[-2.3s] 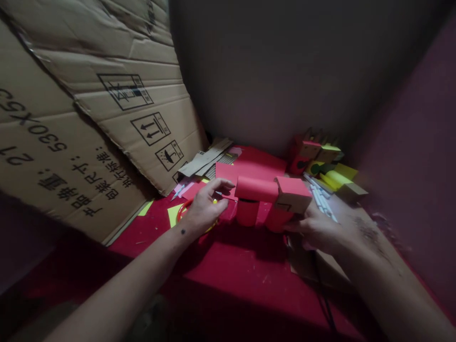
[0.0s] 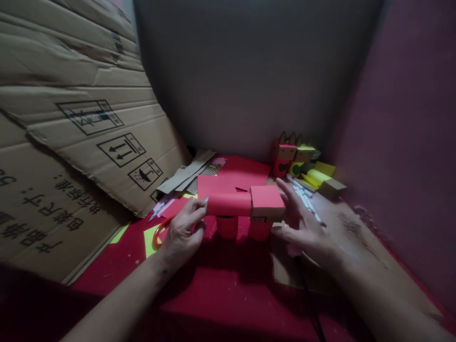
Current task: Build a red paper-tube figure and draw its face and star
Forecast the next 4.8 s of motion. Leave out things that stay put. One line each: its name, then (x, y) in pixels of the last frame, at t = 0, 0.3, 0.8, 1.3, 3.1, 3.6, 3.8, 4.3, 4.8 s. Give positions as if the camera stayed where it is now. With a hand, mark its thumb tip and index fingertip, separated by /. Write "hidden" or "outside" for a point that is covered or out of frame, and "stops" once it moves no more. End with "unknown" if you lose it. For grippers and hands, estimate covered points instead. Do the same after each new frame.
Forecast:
red paper-tube figure with box head: (244, 207) (245, 207) (245, 207) (245, 207) (268, 191) (282, 183) (276, 183) (270, 188) (273, 185)
left hand: (201, 219)/(216, 219) (203, 218)/(218, 217) (204, 218)/(218, 216) (203, 219)/(217, 217) (200, 217)/(212, 207) (205, 215)/(212, 208) (232, 211)/(233, 203) (256, 200)/(251, 211) (264, 204)/(259, 214)
right hand: (272, 225)/(275, 179) (266, 221)/(272, 180) (266, 220)/(273, 179) (266, 220)/(272, 181) (291, 201)/(288, 190) (298, 190)/(293, 189) (298, 192)/(292, 190) (297, 199)/(295, 178) (301, 199)/(298, 191)

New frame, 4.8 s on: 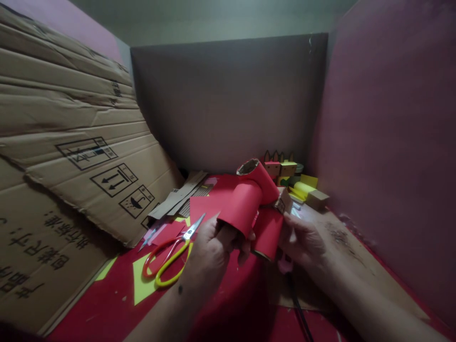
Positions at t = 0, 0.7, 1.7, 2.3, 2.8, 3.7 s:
red paper-tube figure with box head: (255, 204) (263, 199) (248, 205) (236, 215) (243, 219) (241, 221)
left hand: (247, 224)/(243, 234) (254, 215)/(262, 231) (205, 206)/(197, 200) (219, 202)/(219, 205) (229, 200)/(229, 199) (233, 224)/(235, 216)
right hand: (281, 215)/(280, 207) (287, 213)/(280, 205) (262, 222)/(271, 196) (246, 243)/(248, 205) (245, 244)/(245, 208) (241, 250)/(237, 219)

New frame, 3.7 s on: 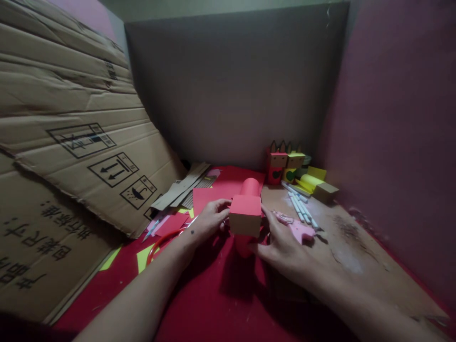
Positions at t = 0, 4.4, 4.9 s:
pink hot glue gun: (301, 229) (377, 243) (376, 248)
left hand: (238, 216)/(240, 208) (234, 223)/(234, 227) (234, 222)/(236, 225)
right hand: (247, 243)/(243, 211) (361, 252)/(360, 264) unknown

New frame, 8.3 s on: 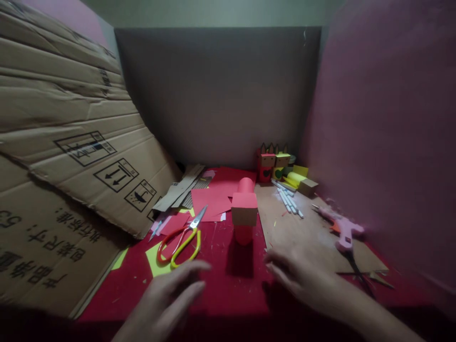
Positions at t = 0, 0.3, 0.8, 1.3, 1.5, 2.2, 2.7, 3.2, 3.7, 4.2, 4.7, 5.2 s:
red paper-tube figure with box head: (244, 209) (244, 209) (246, 205) (247, 206) (249, 206) (248, 203) (248, 203) (248, 203) (248, 203) (251, 197) (253, 198) (255, 198)
white marker with magenta band: hidden hidden hidden hidden hidden (308, 246) (327, 266) (296, 232) (276, 210) (278, 209) (278, 211) (289, 209)
white marker cap: hidden hidden hidden hidden hidden (274, 260) (284, 284) (223, 255) hidden hidden hidden hidden
left hand: (203, 284)/(209, 271) (243, 241)/(243, 220) (251, 236)/(252, 223) (246, 243)/(247, 217) (244, 244)/(247, 217) (276, 267)/(273, 254) (285, 290)/(272, 309) (225, 258)/(221, 276) (231, 194)/(234, 195) (233, 223)/(235, 213) (250, 214)/(246, 184) (250, 210)/(249, 186)
right hand: (271, 263)/(265, 273) (252, 239)/(243, 221) (260, 233)/(247, 221) (277, 198)/(280, 193) (274, 202)/(276, 197) (288, 250)/(286, 252) (301, 257)/(304, 294) unknown

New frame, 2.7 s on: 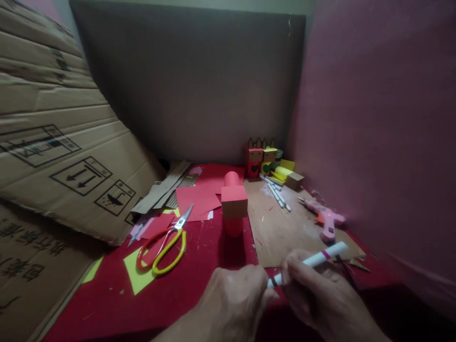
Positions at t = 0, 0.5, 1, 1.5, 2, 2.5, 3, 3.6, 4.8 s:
red paper-tube figure with box head: (234, 202) (234, 202) (233, 202) (237, 195) (239, 195) (241, 195) (250, 202) (232, 198) (227, 197)
white marker with magenta band: (311, 262) (282, 229) (263, 207) (265, 206) (264, 208) (275, 205) (278, 203) (260, 196) (258, 231)
white marker cap: (270, 283) (206, 258) hidden hidden hidden hidden hidden hidden hidden
left hand: (270, 290)/(258, 310) (209, 262)/(204, 282) (216, 193)/(220, 193) (220, 222)/(222, 212) (237, 212)/(232, 181) (237, 208)/(235, 184) (242, 215)/(229, 186) (232, 200)/(210, 179) (228, 205)/(212, 180)

